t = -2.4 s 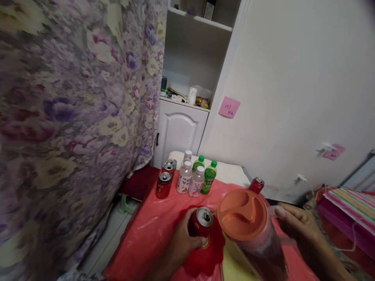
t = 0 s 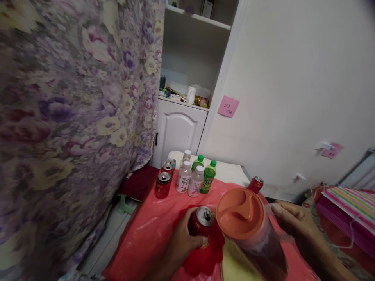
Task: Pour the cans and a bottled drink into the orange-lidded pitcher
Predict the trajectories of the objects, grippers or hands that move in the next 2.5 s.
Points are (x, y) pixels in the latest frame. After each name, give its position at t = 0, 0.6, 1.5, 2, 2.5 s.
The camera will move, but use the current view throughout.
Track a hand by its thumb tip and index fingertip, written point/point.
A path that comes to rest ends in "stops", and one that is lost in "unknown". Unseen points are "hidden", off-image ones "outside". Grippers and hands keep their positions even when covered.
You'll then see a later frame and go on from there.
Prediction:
clear pitcher with orange lid: (250, 233) (247, 234) (263, 231) (255, 227) (252, 228)
red soda can: (202, 225) (202, 223) (196, 217) stops
left hand: (204, 242)/(202, 211) (206, 242)/(202, 210) (202, 228)/(196, 203) stops
right hand: (272, 205)/(288, 224) (270, 207)/(288, 227) (303, 225)/(296, 233) (294, 227)/(283, 229) (290, 231)/(283, 237)

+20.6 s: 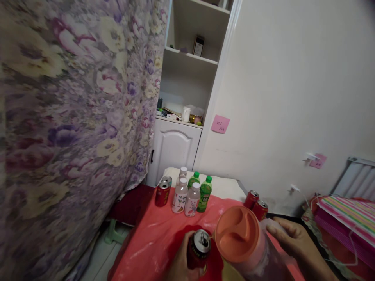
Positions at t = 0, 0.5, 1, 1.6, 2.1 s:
clear pitcher with orange lid: (246, 247) (245, 248) (241, 250) (246, 252) (257, 247)
red soda can with black band: (199, 251) (199, 250) (199, 249) (193, 242) (195, 244)
right hand: (265, 225)/(274, 240) (264, 225)/(282, 242) (263, 230)/(269, 247) (275, 239)/(278, 256) (290, 243)/(286, 250)

